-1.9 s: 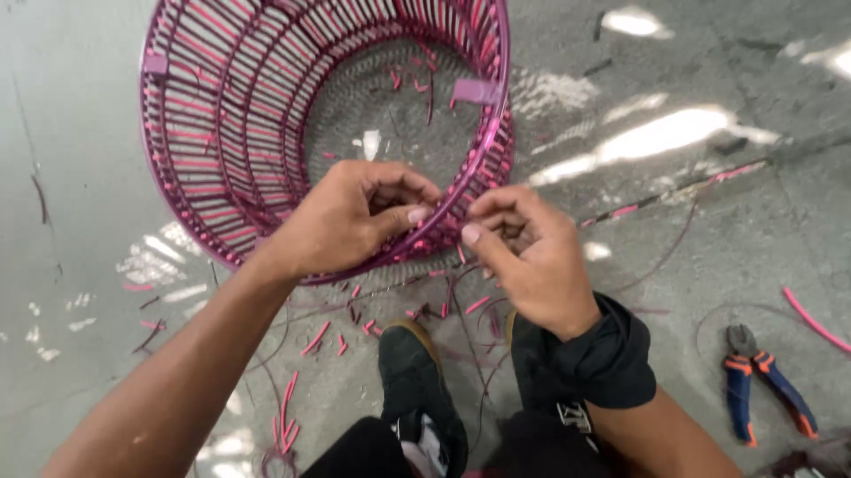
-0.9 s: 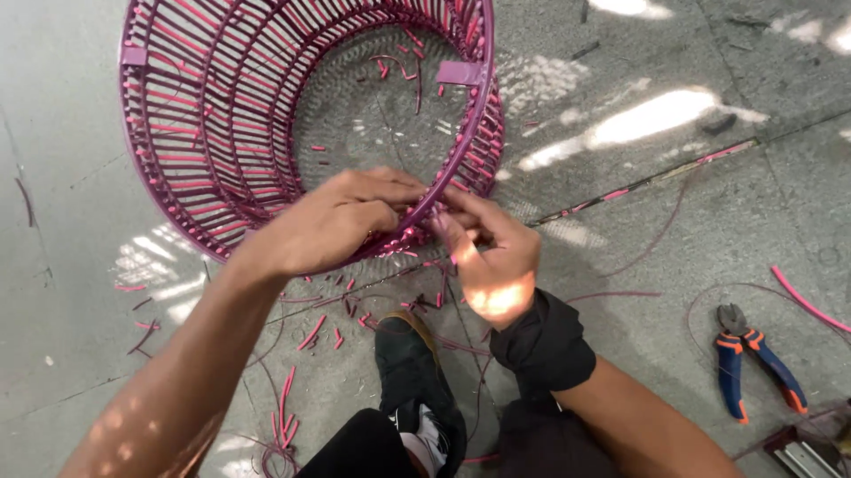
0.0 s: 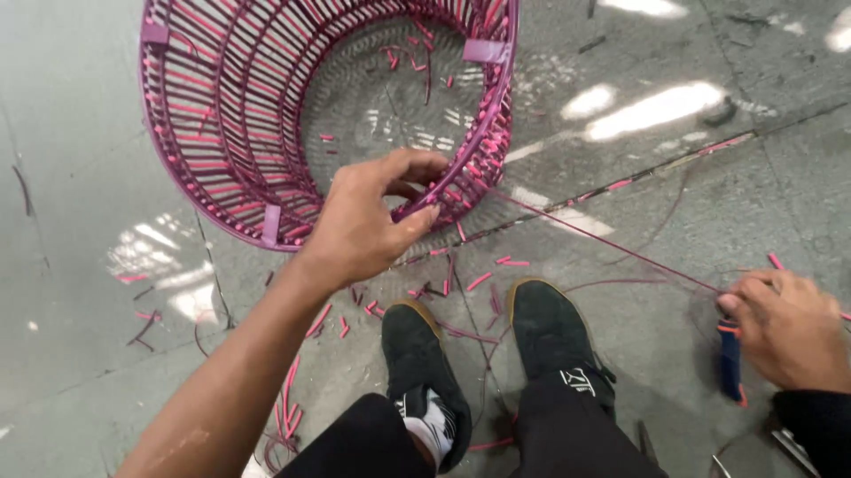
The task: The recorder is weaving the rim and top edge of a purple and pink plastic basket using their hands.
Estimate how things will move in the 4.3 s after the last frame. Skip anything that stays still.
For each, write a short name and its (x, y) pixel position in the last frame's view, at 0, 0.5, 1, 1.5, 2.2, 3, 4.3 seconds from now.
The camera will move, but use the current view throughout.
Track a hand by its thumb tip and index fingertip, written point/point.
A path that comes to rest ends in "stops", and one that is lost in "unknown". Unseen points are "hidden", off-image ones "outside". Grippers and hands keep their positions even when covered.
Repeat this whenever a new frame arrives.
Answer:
purple and pink woven basket: (328, 86) (347, 84) (365, 87) (381, 92) (363, 102) (340, 96) (323, 82)
thin purple weaving strand: (609, 243) (477, 219) (486, 258) (467, 234) (464, 230) (546, 235) (439, 190)
left hand: (437, 211)/(447, 161) (440, 218)/(454, 166) (449, 229)/(462, 166) (450, 214)/(464, 196) (440, 202)/(447, 190) (414, 220)/(399, 205) (428, 168)/(416, 145)
right hand: (720, 299)/(731, 293) (485, 199)/(489, 161) (495, 257)/(483, 242) (477, 224)/(504, 214) (489, 226)/(495, 217) (596, 259)/(605, 245) (448, 195)/(441, 182)

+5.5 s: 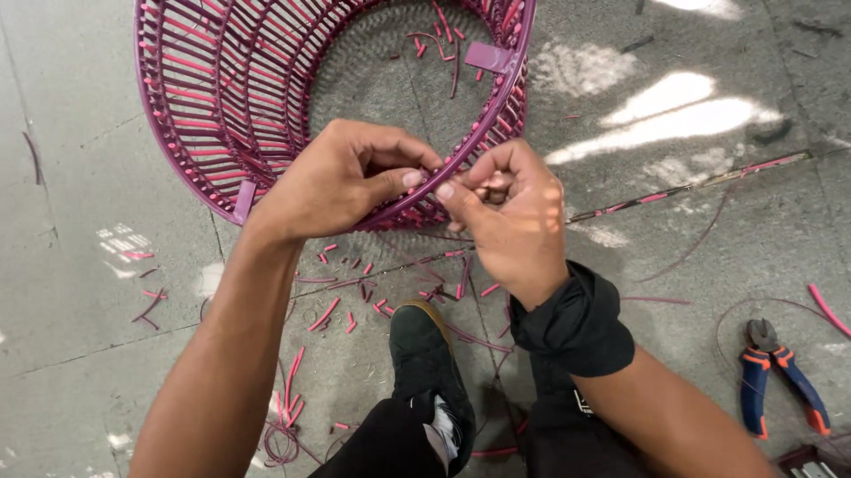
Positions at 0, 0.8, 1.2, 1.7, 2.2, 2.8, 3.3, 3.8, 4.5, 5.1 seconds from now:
purple and pink woven basket: (332, 73) (338, 73) (336, 77) (326, 66) (329, 55) (317, 67) (336, 69) (339, 66) (331, 77) (336, 79)
thin purple weaving strand: (445, 212) (447, 201) (448, 195) (510, 240) (454, 222) (584, 268) (472, 207) (480, 221) (466, 201) (460, 188)
left hand: (422, 179)/(442, 167) (394, 185)/(434, 175) (400, 189)/(433, 166) (398, 167)/(419, 149) (412, 166)/(427, 151) (415, 170)/(421, 146) (422, 179)/(431, 161) (428, 182)/(438, 158) (438, 160)/(446, 152) (405, 180)/(447, 171)
right hand: (446, 187)/(471, 179) (451, 202)/(457, 184) (456, 201)/(457, 201) (577, 305)/(583, 294) (515, 238)/(498, 229) (667, 350)/(668, 333) (497, 223)/(476, 218) (496, 200)/(477, 178) (484, 165)/(503, 149) (466, 194)/(463, 176)

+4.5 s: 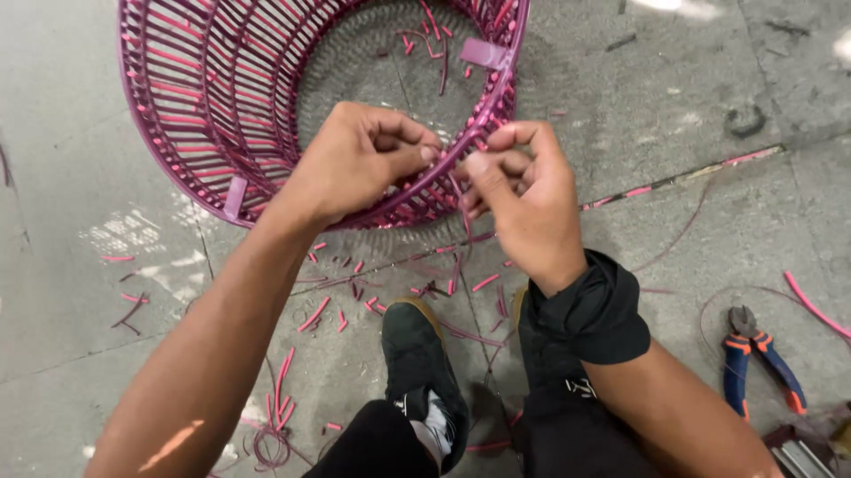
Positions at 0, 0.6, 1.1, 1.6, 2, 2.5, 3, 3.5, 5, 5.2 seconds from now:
purple and pink woven basket: (323, 73) (329, 75) (344, 66) (328, 71) (313, 62) (329, 68) (338, 74) (338, 76) (312, 76) (295, 77)
thin purple weaving strand: (459, 197) (452, 184) (481, 201) (478, 207) (514, 218) (477, 193) (472, 219) (450, 196) (453, 224) (455, 241)
left hand: (430, 156)/(438, 149) (399, 175)/(440, 167) (447, 185)/(441, 158) (436, 178)/(435, 144) (426, 183)/(427, 143) (434, 188)/(440, 145) (420, 175)/(441, 151) (428, 180)/(445, 163) (389, 164)/(369, 193) (348, 159)/(324, 183)
right hand: (477, 161)/(494, 145) (458, 191)/(454, 173) (495, 210)/(498, 204) (497, 228)/(496, 231) (568, 276)/(564, 275) (510, 247)/(508, 184) (493, 232)/(474, 221) (460, 198)/(483, 194) (473, 204)/(486, 208) (488, 279)/(496, 278)

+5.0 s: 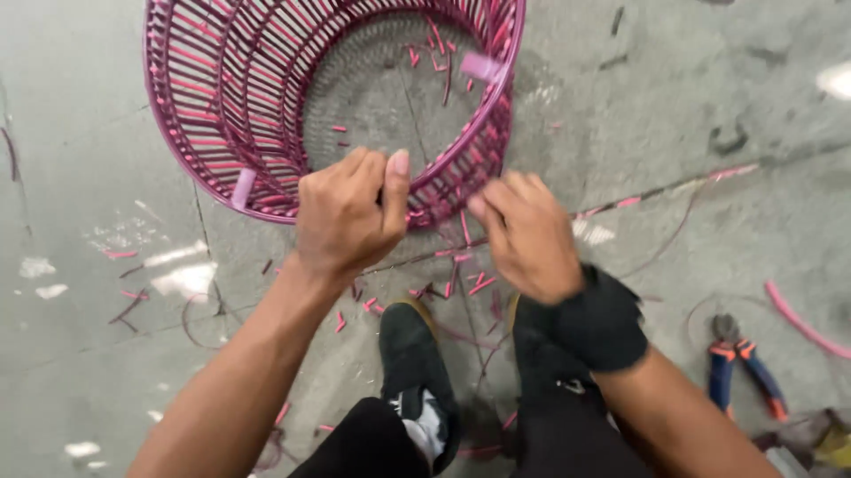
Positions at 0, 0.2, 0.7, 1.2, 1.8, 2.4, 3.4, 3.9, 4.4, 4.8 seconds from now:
purple and pink woven basket: (332, 73) (315, 75) (311, 94) (305, 97) (323, 100) (329, 93) (340, 84) (352, 86) (356, 82) (336, 82)
thin purple weaving strand: (459, 219) (462, 232) (449, 244) (499, 249) (436, 208) (417, 201) (428, 202) (450, 239) (454, 231) (453, 232)
left hand: (401, 158)/(381, 185) (361, 153)/(337, 176) (390, 173)/(403, 160) (384, 164)/(402, 152) (394, 171)/(407, 157) (405, 181)/(424, 171) (371, 186)/(420, 180) (457, 176)/(444, 152) (463, 161)/(452, 141) (451, 172)/(441, 148)
right hand: (478, 201)/(491, 205) (493, 269)/(500, 268) (495, 301)/(489, 295) (576, 313)/(573, 291) (454, 237)/(448, 229) (425, 192)/(446, 184) (428, 203)/(437, 184) (457, 248)/(466, 250) stops

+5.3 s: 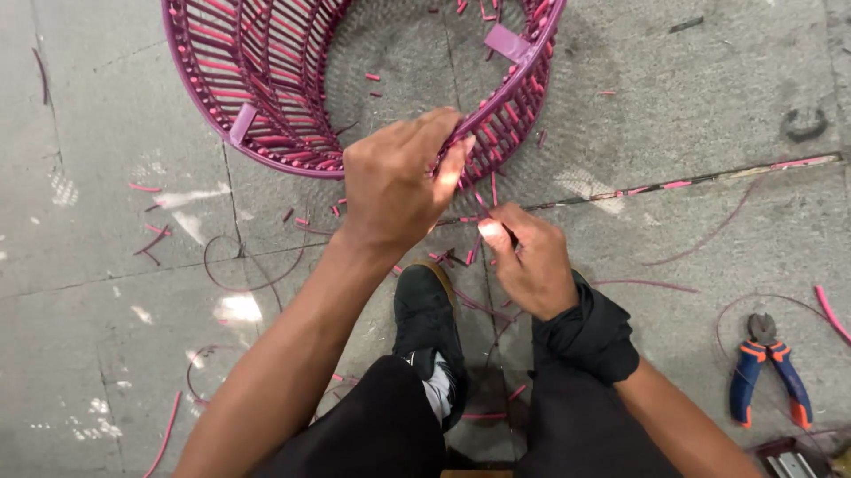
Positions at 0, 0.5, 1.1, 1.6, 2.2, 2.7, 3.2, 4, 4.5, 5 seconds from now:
purple and pink woven basket: (359, 42) (355, 48) (368, 51) (347, 49) (365, 45) (370, 48) (375, 52) (367, 58) (364, 62) (351, 61)
thin purple weaving strand: (479, 202) (476, 198) (509, 211) (562, 240) (545, 265) (487, 184) (484, 161) (484, 166) (482, 161) (465, 203)
left hand: (467, 144)/(456, 118) (455, 150)/(441, 124) (417, 135)/(428, 104) (447, 144)/(443, 129) (454, 150)/(452, 130) (439, 134)/(449, 126) (456, 135)/(477, 118) (448, 142)/(469, 126) (414, 138)/(460, 127) (427, 124)/(445, 115)
right hand: (481, 223)/(490, 224) (483, 224)/(491, 224) (582, 299)/(579, 306) (646, 335)/(658, 337) (600, 307)/(597, 260) (511, 209)/(500, 206) (491, 169)/(510, 163) (496, 164)/(509, 156) (489, 174)/(497, 174) (643, 328)/(632, 339)

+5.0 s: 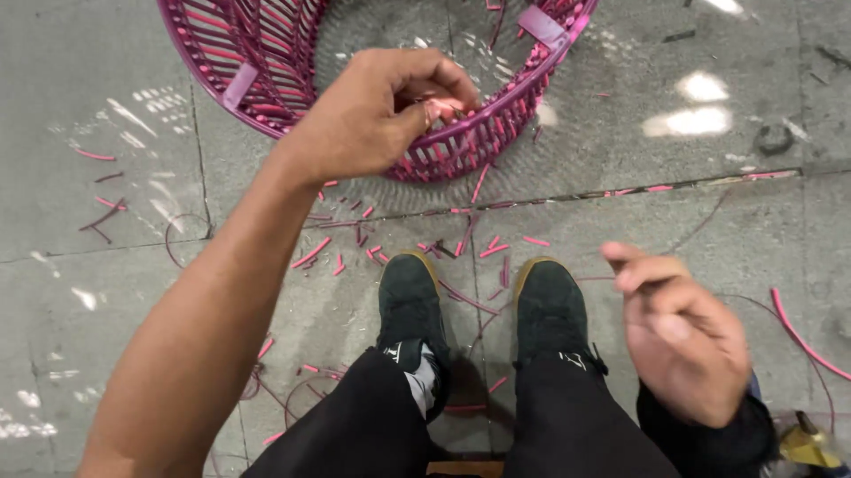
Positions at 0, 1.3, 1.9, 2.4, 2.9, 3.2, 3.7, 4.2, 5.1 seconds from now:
purple and pink woven basket: (372, 33) (367, 21) (382, 28) (396, 34) (387, 38) (398, 36) (406, 14) (405, 33) (388, 25)
thin purple weaving strand: (476, 193) (508, 200) (483, 157) (481, 165) (446, 192) (456, 184) (495, 171) (491, 191) (536, 214)
left hand: (444, 108)/(464, 101) (406, 115)/(458, 99) (428, 122)/(476, 102) (468, 137)/(480, 129) (454, 132)/(453, 127) (448, 141)/(477, 133) (503, 150)/(492, 109) (492, 133)/(491, 105) (455, 151)/(470, 91)
right hand: (651, 322)/(638, 333) (540, 206)/(525, 170) (484, 175)/(486, 155) (496, 163)/(530, 158) (494, 176)/(502, 174) (483, 175)/(491, 170) (503, 169)/(510, 170) (501, 205)/(503, 215) (585, 266)/(583, 260)

